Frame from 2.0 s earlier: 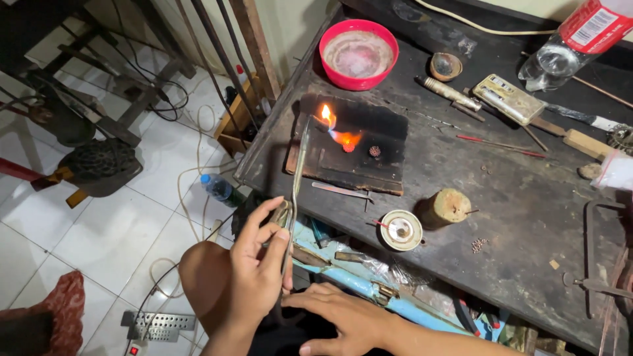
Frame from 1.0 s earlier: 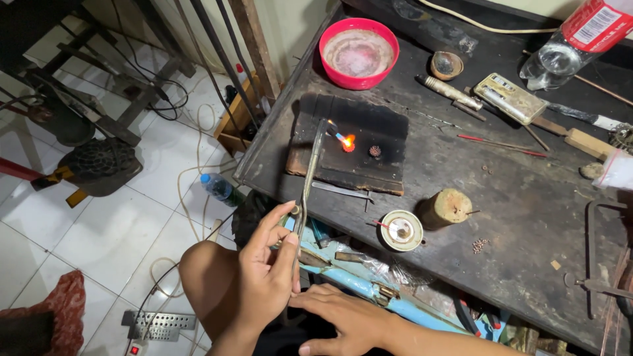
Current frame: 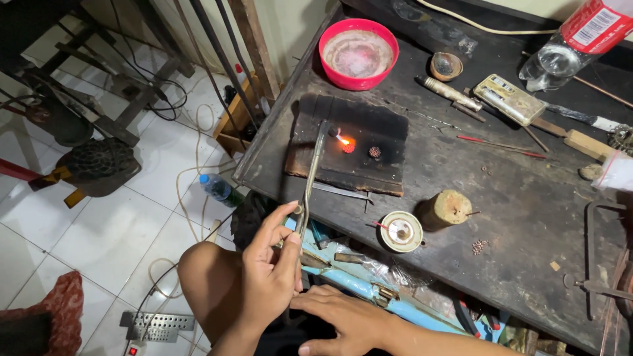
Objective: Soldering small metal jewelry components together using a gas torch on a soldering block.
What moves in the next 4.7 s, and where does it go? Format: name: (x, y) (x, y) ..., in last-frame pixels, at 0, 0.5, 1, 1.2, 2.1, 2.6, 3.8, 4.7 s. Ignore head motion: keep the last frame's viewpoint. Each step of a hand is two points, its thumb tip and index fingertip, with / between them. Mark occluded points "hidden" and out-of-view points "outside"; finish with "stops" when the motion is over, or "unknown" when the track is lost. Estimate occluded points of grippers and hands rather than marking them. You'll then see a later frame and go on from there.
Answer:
left hand: (294, 236)/(297, 204) (297, 238)/(298, 211) (300, 248)/(302, 220) (301, 246)/(304, 218) (303, 249)/(306, 220) (300, 248)/(303, 223) stops

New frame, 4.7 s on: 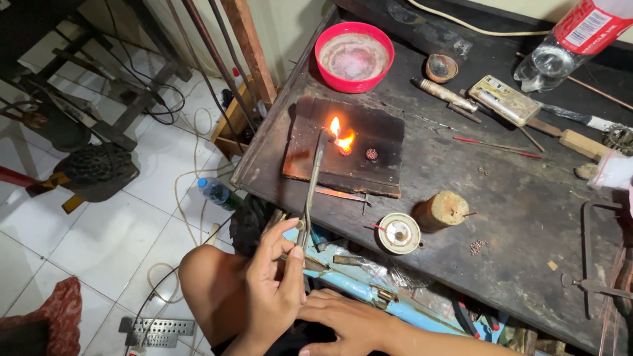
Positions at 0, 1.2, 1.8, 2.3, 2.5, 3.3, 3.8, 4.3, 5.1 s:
metal gas torch: (308, 212) (309, 209) (313, 209) (309, 208) (310, 208) (320, 213) (315, 210) (309, 211) (331, 219)
left hand: (296, 249)/(299, 224) (299, 249)/(301, 221) (301, 250)/(304, 220) (298, 246)/(301, 220) (299, 248)/(301, 220) (307, 253)/(310, 226) (303, 249)/(308, 221) (298, 250)/(301, 224) (316, 259)/(322, 230)

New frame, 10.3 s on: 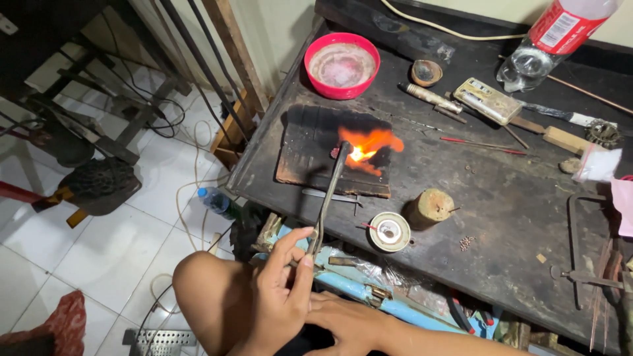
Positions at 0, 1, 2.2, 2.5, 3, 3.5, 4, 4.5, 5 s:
metal gas torch: (319, 222) (327, 218) (298, 206) (309, 214) (328, 217) (296, 201) (306, 203) (318, 208) (320, 210)
left hand: (306, 259)/(311, 232) (311, 256)/(319, 228) (285, 240)/(287, 213) (295, 252)/(298, 225) (309, 255)/(319, 228) (283, 232)/(285, 203) (291, 238)/(296, 208) (301, 245)/(308, 217) (303, 245)/(312, 218)

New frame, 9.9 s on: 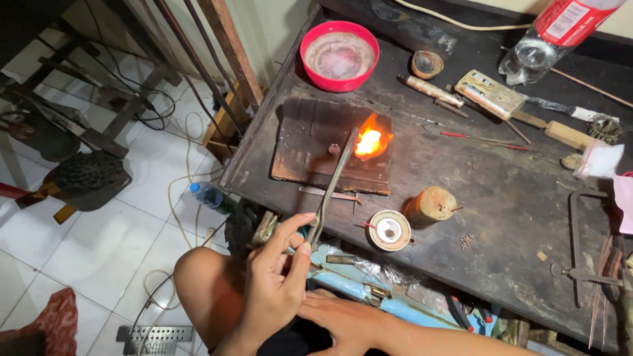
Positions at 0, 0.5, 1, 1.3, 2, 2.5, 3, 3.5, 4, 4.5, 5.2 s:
metal gas torch: (321, 210) (321, 209) (321, 207) (322, 208) (314, 205) (315, 206) (316, 206) (284, 191) (281, 189) (284, 189) (316, 198)
left hand: (304, 246)/(315, 218) (304, 246)/(314, 216) (305, 243)/(315, 215) (305, 244)/(315, 216) (298, 240)/(307, 210) (299, 242)/(308, 213) (299, 242)/(307, 213) (269, 219)/(274, 188) (265, 217)/(269, 187) (268, 216)/(274, 187) (297, 232)/(309, 200)

